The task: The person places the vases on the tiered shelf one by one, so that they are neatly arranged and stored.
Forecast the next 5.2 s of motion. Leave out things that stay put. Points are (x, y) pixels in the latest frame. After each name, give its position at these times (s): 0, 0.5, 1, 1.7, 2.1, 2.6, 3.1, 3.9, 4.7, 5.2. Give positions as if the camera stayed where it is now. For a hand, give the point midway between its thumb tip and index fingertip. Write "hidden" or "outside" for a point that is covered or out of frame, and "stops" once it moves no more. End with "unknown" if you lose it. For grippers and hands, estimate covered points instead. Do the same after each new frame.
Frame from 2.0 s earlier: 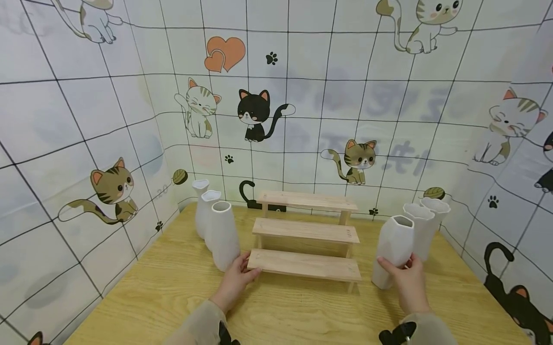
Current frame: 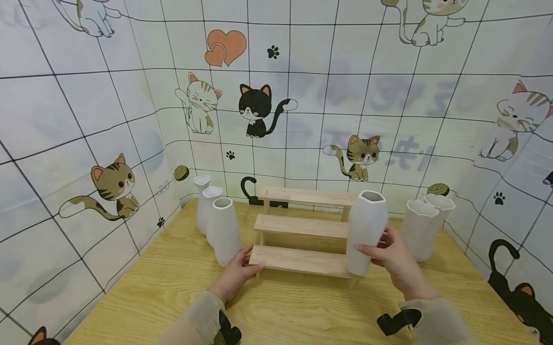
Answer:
white faceted vase with hexagonal mouth: (365, 231) (348, 229) (340, 228) (333, 229) (331, 230) stops
right hand: (368, 234) (350, 232) (344, 231) (337, 231) (335, 232) (333, 232) (332, 233) (332, 234) (352, 245) (361, 258)

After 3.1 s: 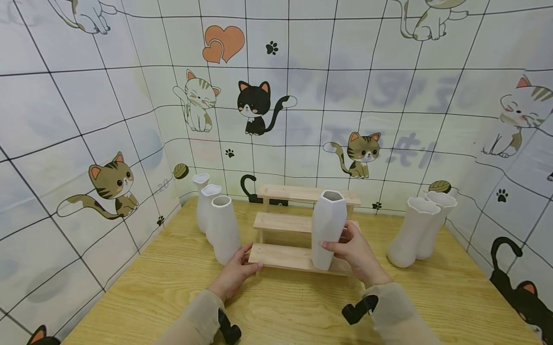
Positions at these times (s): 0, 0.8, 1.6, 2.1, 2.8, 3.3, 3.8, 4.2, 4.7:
left hand: (261, 254) (261, 254) (261, 254) (261, 254) (250, 261) (229, 245) (222, 235) (228, 236) (229, 235)
right hand: (332, 231) (331, 232) (351, 243) (361, 256) (358, 261) stops

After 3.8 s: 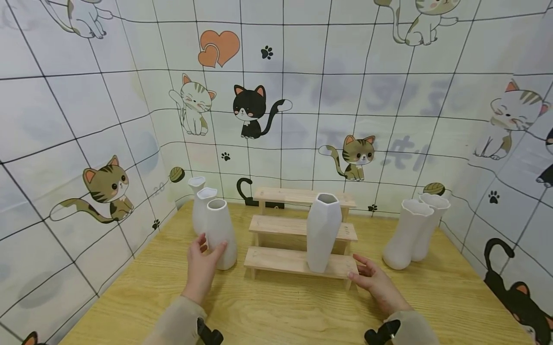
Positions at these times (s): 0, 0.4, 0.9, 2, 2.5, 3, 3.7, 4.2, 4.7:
white tapered vase with round mouth: (220, 233) (221, 232) (221, 232) (220, 233) (217, 231) (218, 224) (244, 219) (261, 222) (271, 225)
left hand: (218, 237) (223, 239) (225, 238) (226, 239) (224, 237) (225, 232) (250, 229) (267, 231) (278, 232)

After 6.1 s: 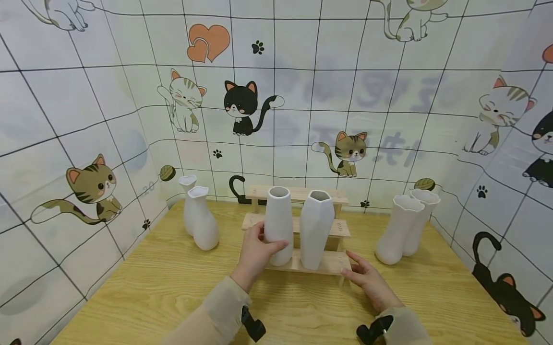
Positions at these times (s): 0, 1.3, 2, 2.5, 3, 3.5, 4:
left hand: (284, 231) (278, 232) (209, 225) (184, 224) (195, 222) (201, 221) (204, 221)

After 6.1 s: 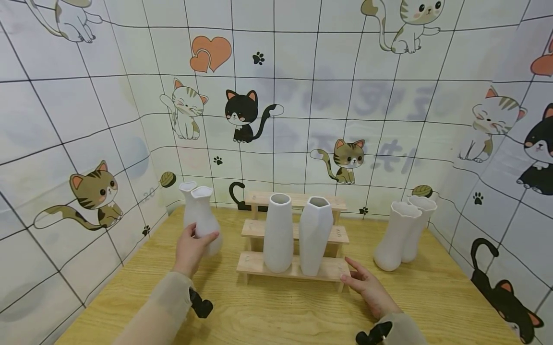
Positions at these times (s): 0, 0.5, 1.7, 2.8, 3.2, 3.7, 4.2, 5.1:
white narrow-necked vase with flared rim: (206, 220) (212, 217) (232, 202) (253, 198) (256, 198) (260, 198) stops
left hand: (210, 227) (217, 223) (237, 208) (260, 204) (262, 204) (265, 204) (268, 204) (270, 204)

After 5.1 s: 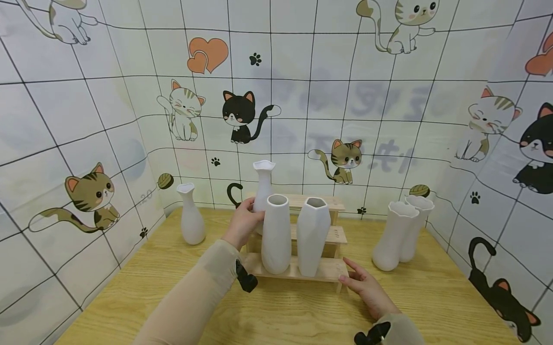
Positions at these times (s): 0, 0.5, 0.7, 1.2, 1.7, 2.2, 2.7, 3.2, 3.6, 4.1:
left hand: (268, 205) (267, 205) (266, 203) (256, 205) (234, 220) (232, 244) (242, 259) stops
right hand: (345, 266) (346, 266) (346, 267) (346, 267) (346, 267) (346, 267) (346, 266) (346, 267) (349, 267) (367, 265)

